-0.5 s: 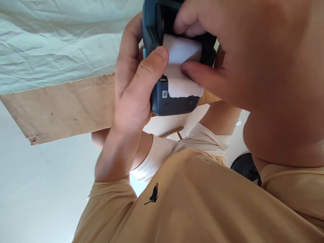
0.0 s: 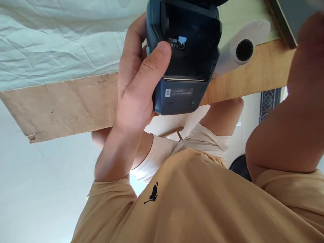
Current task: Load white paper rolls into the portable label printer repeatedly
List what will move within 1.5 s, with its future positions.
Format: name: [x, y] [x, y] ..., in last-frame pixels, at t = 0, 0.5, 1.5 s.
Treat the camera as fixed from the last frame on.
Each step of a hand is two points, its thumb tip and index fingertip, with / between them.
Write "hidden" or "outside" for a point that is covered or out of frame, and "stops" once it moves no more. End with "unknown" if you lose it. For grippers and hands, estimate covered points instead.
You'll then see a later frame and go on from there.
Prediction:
thick white paper roll: [244, 42] [304, 27] [285, 23]

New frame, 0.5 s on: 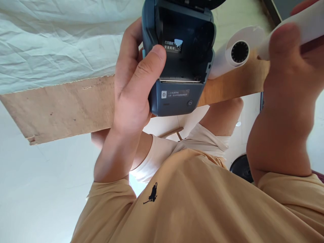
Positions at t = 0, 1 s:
thick white paper roll: [299, 28] [278, 26]
left hand: [158, 50]/[174, 26] [166, 43]/[175, 23]
right hand: [282, 25]/[276, 14] [216, 76]/[231, 40]

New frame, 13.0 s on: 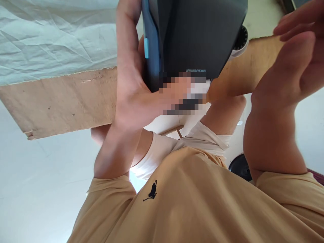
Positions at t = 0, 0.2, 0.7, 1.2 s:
dark blue portable label printer: [190, 47] [188, 53] [185, 59] [183, 58]
thick white paper roll: [198, 86] [195, 89] [190, 89] [188, 86]

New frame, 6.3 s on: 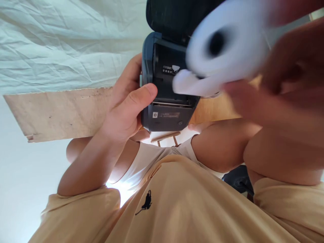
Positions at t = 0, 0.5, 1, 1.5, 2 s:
thick white paper roll: [221, 61] [253, 49] [242, 44] stops

